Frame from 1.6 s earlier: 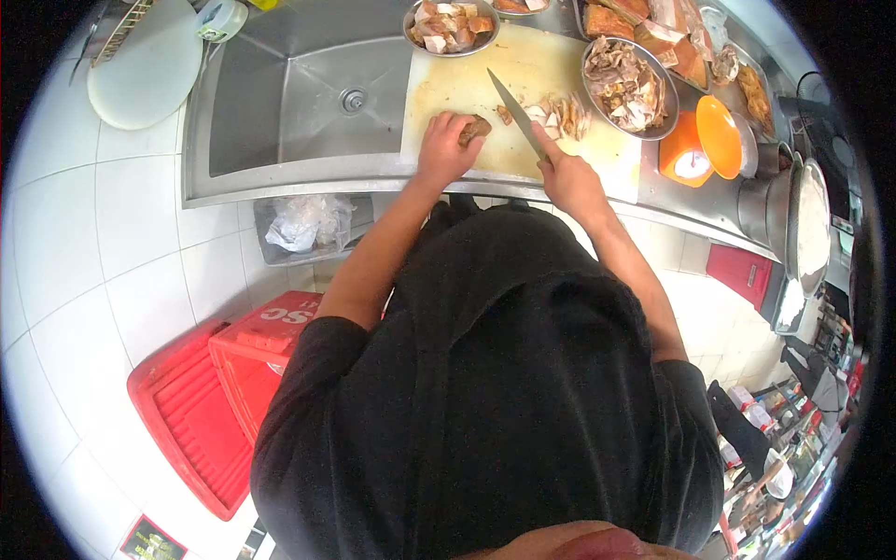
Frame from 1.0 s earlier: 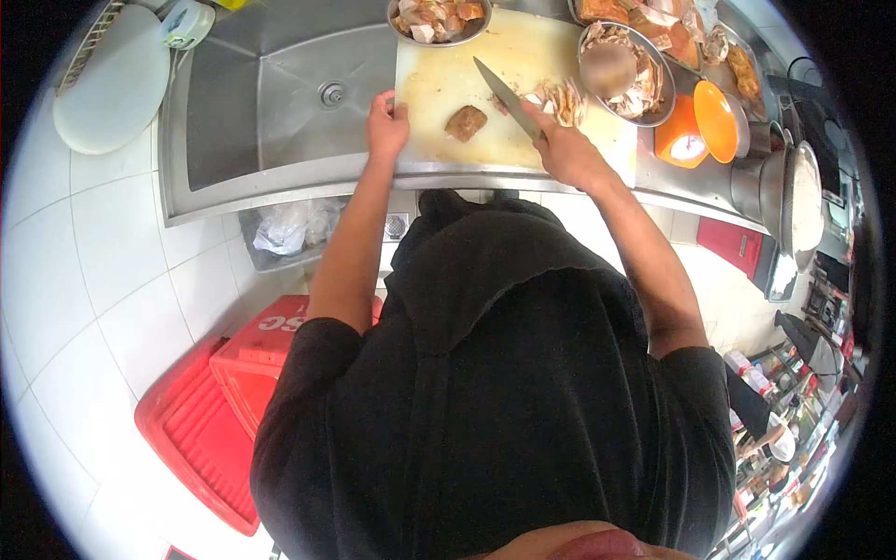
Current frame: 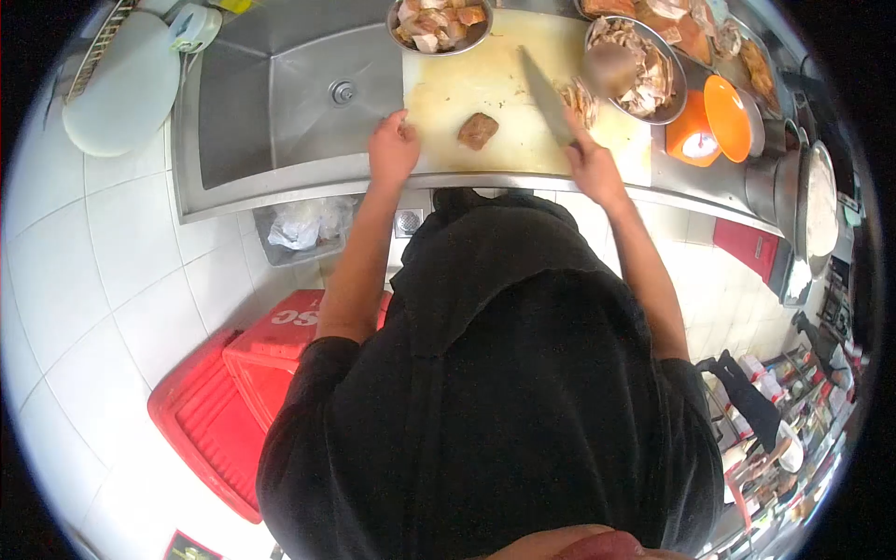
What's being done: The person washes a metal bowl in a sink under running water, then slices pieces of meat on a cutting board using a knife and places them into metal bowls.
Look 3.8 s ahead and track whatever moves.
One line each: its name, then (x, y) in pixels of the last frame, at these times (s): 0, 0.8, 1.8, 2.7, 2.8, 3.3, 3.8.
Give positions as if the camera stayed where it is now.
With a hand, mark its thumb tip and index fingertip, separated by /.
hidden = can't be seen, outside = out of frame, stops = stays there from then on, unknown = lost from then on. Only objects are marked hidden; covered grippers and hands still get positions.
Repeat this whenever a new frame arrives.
large kitchen knife: (550, 104) (486, 126) (458, 119) (550, 129) (560, 128) (526, 143) (520, 48)
small brown meat chunk: (477, 132) (467, 142) (463, 139) (469, 141) (472, 140) (494, 116) (448, 27)
pale cut meat cube: hidden hidden hidden (511, 105) (511, 105) (504, 93) (455, 4)
left hand: (410, 128)/(405, 112) (475, 146)/(469, 130) (472, 141)/(468, 128) (476, 147)/(474, 109) (478, 145)/(477, 106) (501, 124)/(502, 84) (457, 36)/(451, 1)
right hand: (569, 151)/(568, 110) (530, 175)/(510, 132) (511, 159)/(478, 122) (566, 173)/(573, 136) (572, 171)/(581, 135) (544, 179)/(544, 139) (535, 99)/(541, 54)

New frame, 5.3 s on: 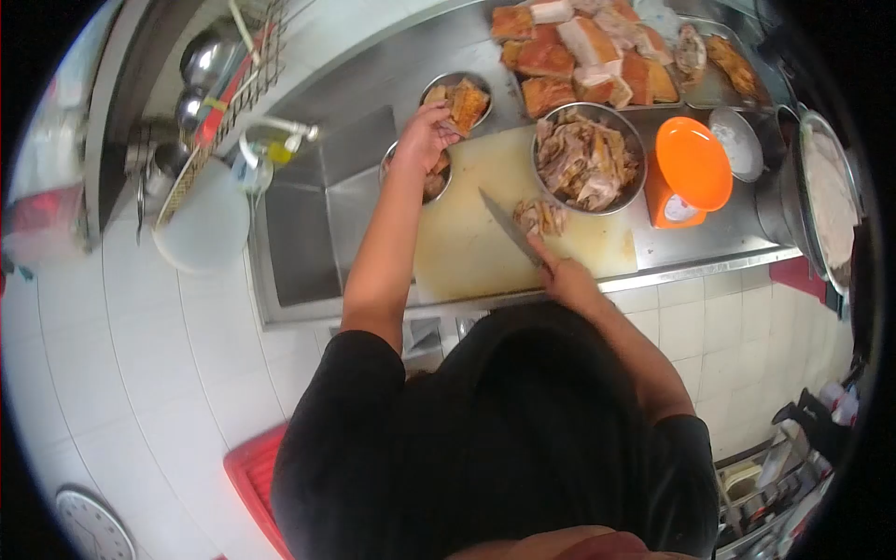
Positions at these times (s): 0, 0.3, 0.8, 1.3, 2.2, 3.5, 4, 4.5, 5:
large kitchen knife: (517, 234) (499, 234) (458, 257) (446, 250) (426, 246) (458, 259) (459, 262) (451, 270) (447, 275)
golden-skinned pork piece: (466, 106) (456, 244) (441, 251) (442, 249) (448, 245) (454, 263) (457, 274) stops
left hand: (444, 109)/(447, 101) (437, 230)/(449, 229) (429, 251)/(432, 242) (435, 249)/(433, 240) (443, 246)/(430, 237) (468, 295)/(461, 276) (466, 289)/(449, 270) stops
right hand: (543, 273)/(533, 233) (533, 273)/(519, 235) (498, 285)/(472, 256) (484, 284)/(462, 250) (459, 266)/(434, 239) (502, 293)/(476, 265) (492, 296)/(474, 262) (481, 301)/(465, 268) (472, 301)/(456, 269)

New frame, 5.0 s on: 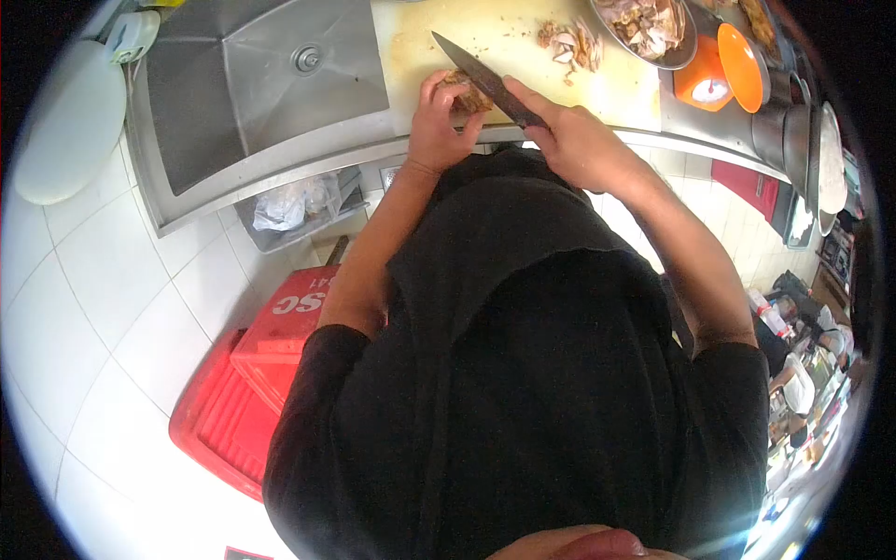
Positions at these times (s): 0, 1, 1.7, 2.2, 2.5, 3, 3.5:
large kitchen knife: (487, 83) (462, 70) (442, 54) (549, 60) (559, 65) (558, 88) (551, 73)
golden-skinned pork piece: (469, 95) (467, 97) (455, 85) (442, 98) (436, 95) (425, 91) (445, 101)
left hand: (482, 116)/(465, 88) (480, 115)/(462, 88) (477, 102)/(454, 80) (443, 124)/(418, 101) (484, 97)/(476, 74) (489, 75)/(497, 68) (461, 119)/(441, 80)
right hand: (527, 123)/(504, 75) (499, 132)/(484, 79) (492, 110)/(471, 66) (585, 120)/(579, 72) (593, 119)/(586, 74) (596, 138)/(587, 94) (591, 124)/(578, 80)

